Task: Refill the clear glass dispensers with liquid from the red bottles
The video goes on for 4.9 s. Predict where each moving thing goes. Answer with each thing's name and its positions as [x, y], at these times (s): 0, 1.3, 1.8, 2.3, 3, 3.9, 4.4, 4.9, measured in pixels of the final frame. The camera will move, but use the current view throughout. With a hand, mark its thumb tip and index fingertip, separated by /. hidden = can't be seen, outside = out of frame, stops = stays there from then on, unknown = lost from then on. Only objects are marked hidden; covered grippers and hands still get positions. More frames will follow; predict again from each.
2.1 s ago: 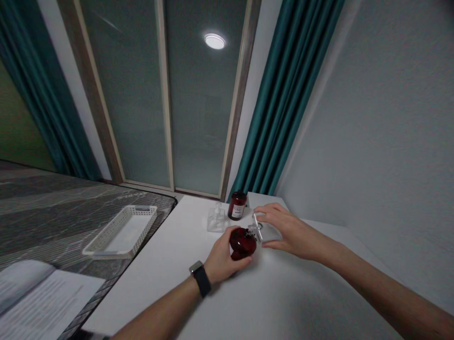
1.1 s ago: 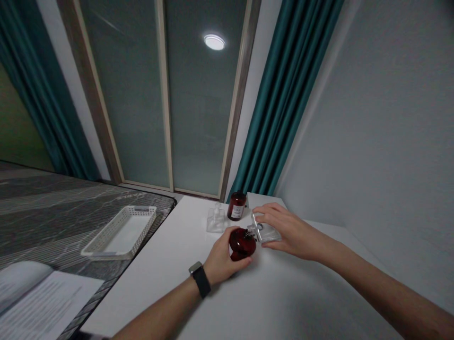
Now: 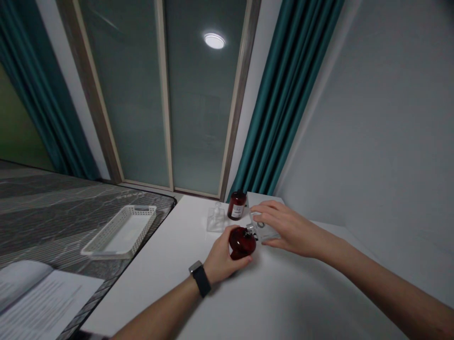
square clear glass dispenser: [263, 225] [266, 227] [264, 234] [261, 221] [246, 201] [246, 212] stops
left hand: [250, 259]/[242, 229] [248, 256]/[240, 230] [248, 259]/[242, 229] [235, 226]/[234, 214] [241, 198]/[239, 192] [239, 221]/[236, 201] [237, 222]/[240, 204] [236, 223]/[239, 205]
right hand: [263, 243]/[250, 224] [263, 235]/[269, 209] [264, 233]/[269, 221] [261, 225]/[268, 212] [249, 211]/[255, 189] [259, 227]/[257, 211] stops

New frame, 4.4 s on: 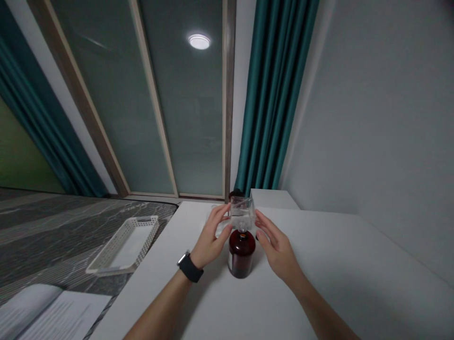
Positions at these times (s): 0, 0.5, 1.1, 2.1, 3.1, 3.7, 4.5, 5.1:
left hand: [231, 225]/[233, 204] [230, 226]/[232, 206] [231, 227]/[233, 207] [231, 229]/[233, 206] [232, 231]/[233, 207] stops

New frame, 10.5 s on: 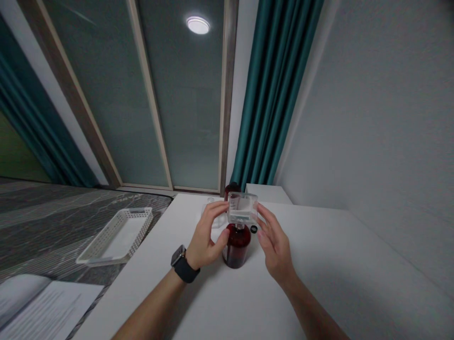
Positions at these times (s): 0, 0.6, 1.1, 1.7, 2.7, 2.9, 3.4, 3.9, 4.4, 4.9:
square clear glass dispenser: [243, 209] [243, 210] [243, 211] [243, 212] [243, 211] [244, 210] [241, 207] [237, 212] [234, 212] [230, 211]
left hand: [227, 229]/[231, 208] [226, 232]/[230, 212] [226, 232]/[230, 212] [225, 232]/[230, 214] [225, 235]/[229, 214] [226, 234]/[231, 212] [227, 225]/[231, 207] [225, 221]/[230, 205] [227, 224]/[227, 210] [225, 224]/[220, 204]
right hand: [260, 229]/[259, 207] [263, 235]/[260, 211] [264, 236]/[261, 211] [265, 238]/[261, 214] [267, 240]/[262, 215] [267, 234]/[261, 210] [258, 225]/[254, 206] [252, 226]/[247, 210] [248, 228]/[243, 213] [239, 240]/[243, 214]

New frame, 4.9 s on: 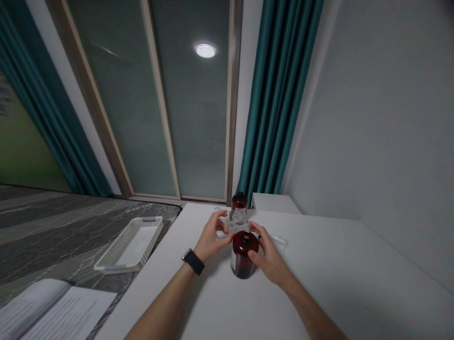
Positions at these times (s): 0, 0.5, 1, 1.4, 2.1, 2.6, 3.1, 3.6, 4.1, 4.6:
dark red bottle: [245, 255] [247, 251] [247, 238] [243, 228] stops
square clear glass dispenser: [238, 220] [230, 216] [220, 210] [218, 210] [256, 248] [258, 255] [258, 257] [259, 258] [255, 260] [252, 264]
clear pump head with tube: [279, 241] [279, 241] [279, 241] [279, 241] [281, 238] [282, 234] [284, 233] [277, 241] [264, 249] [258, 252]
left hand: [233, 233]/[228, 213] [227, 230]/[220, 207] [216, 220]/[205, 200] [215, 219]/[203, 198] [248, 260]/[243, 223] [248, 265]/[249, 230] [247, 267]/[249, 229] [248, 270]/[250, 231] [247, 275]/[250, 246] [246, 274]/[246, 249]
right hand: [247, 249]/[250, 224] [247, 252]/[254, 221] [248, 236]/[255, 213] [243, 226]/[250, 205] [282, 237]/[279, 233] [283, 236]/[284, 233] [288, 231]/[282, 226] [278, 240]/[271, 226] [263, 253]/[260, 237] [256, 260]/[251, 237]

